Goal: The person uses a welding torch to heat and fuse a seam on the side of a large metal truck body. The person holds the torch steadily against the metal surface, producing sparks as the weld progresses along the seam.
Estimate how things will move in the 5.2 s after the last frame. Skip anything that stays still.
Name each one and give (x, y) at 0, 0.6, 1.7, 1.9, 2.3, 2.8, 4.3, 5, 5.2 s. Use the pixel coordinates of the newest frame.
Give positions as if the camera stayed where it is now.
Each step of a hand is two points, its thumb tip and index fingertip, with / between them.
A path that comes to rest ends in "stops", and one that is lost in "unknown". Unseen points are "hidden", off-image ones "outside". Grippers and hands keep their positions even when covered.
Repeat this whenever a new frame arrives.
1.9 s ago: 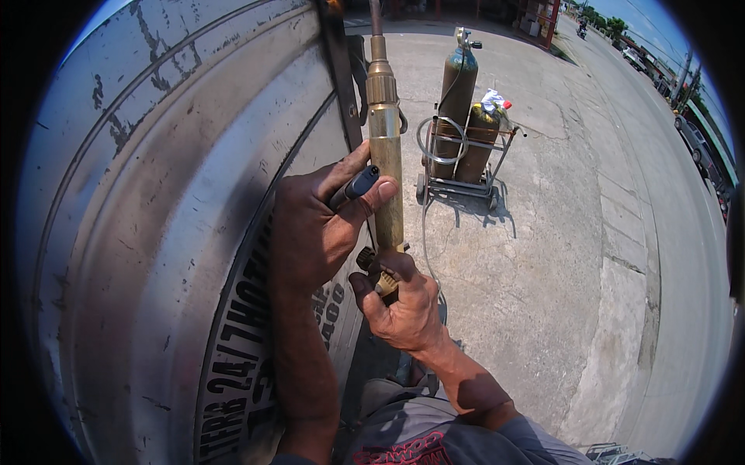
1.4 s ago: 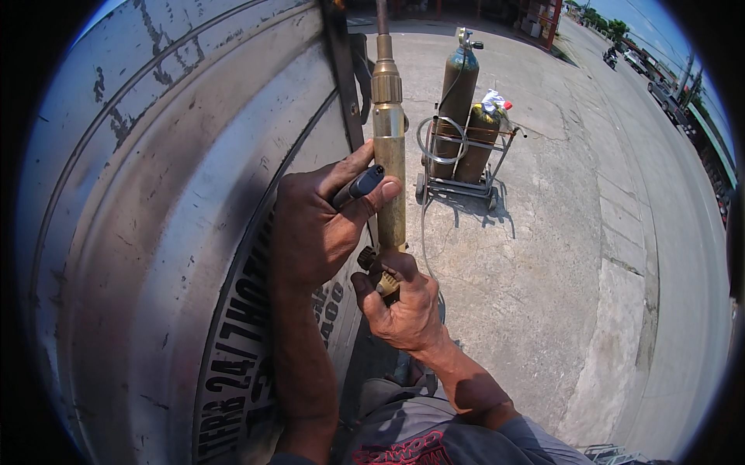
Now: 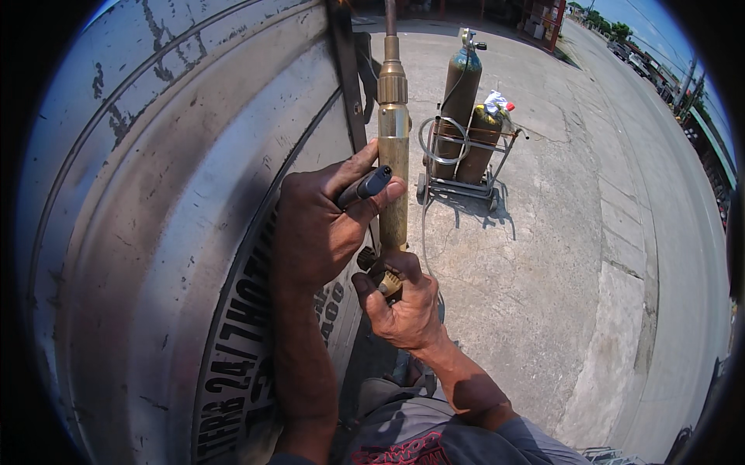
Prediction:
right hand: (357, 292)/(375, 254) (363, 285)/(375, 254) (363, 275)/(379, 254) (361, 275)/(381, 254) (360, 285)/(373, 250) (358, 282)/(373, 248) (366, 285)/(374, 246) stops

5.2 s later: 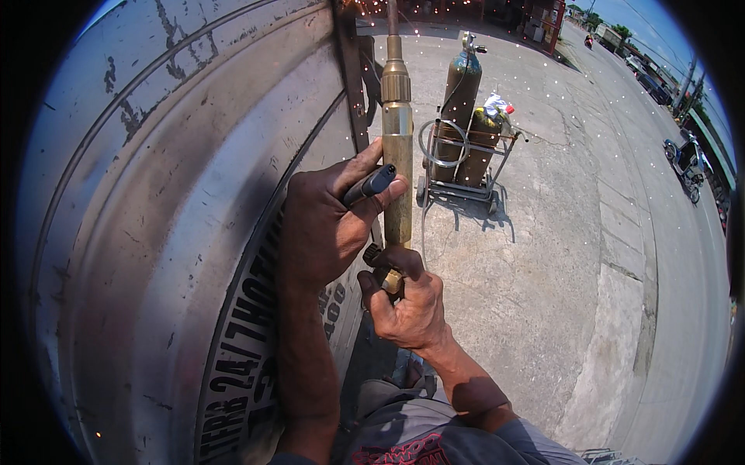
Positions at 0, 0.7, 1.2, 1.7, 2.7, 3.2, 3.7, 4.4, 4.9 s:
dark blue-gray lighter: (371, 184) (370, 186) (369, 187) (368, 187) (369, 185) (369, 185) (370, 185) (362, 185) (351, 174)

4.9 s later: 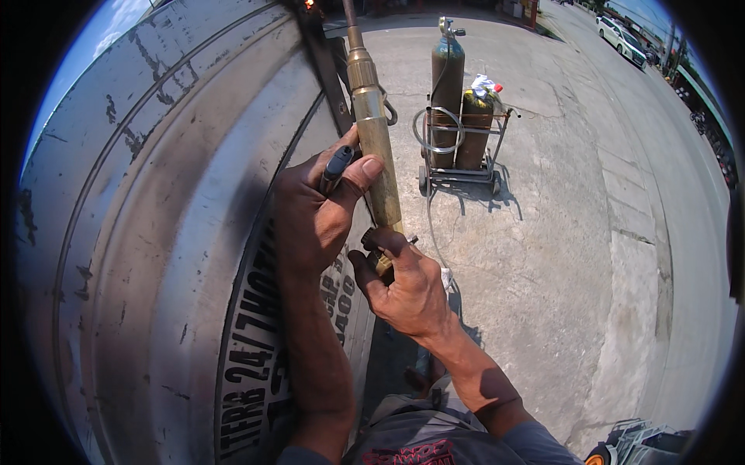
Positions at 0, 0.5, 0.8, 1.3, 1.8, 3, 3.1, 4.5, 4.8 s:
dark blue-gray lighter: (336, 167) (330, 169) (328, 174) (331, 177) (332, 177) (335, 179) (334, 176) (317, 178) (319, 184)
right hand: (360, 266)/(373, 236) (358, 267)/(378, 216) (361, 272)/(402, 207) (365, 269)/(379, 229) (365, 267)/(404, 196) (372, 272)/(396, 208) (371, 271)/(388, 212) (360, 268)/(372, 229) (362, 261)/(376, 228)

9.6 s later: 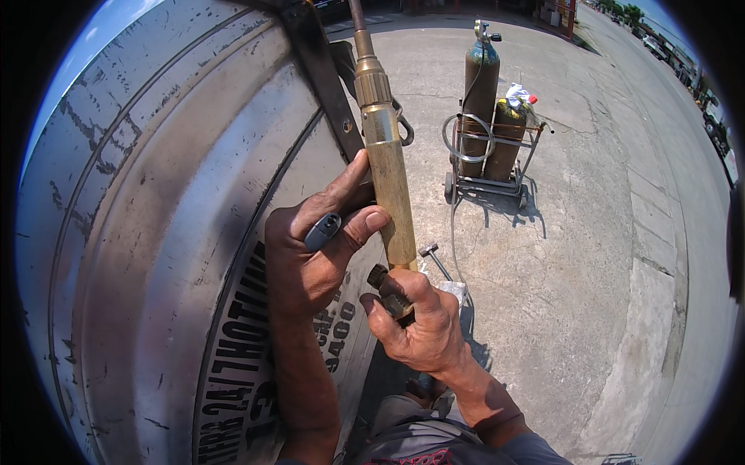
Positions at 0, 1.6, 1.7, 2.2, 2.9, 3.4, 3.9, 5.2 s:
dark blue-gray lighter: (322, 231) (322, 232) (319, 230) (312, 233) (302, 234) (302, 237) stops

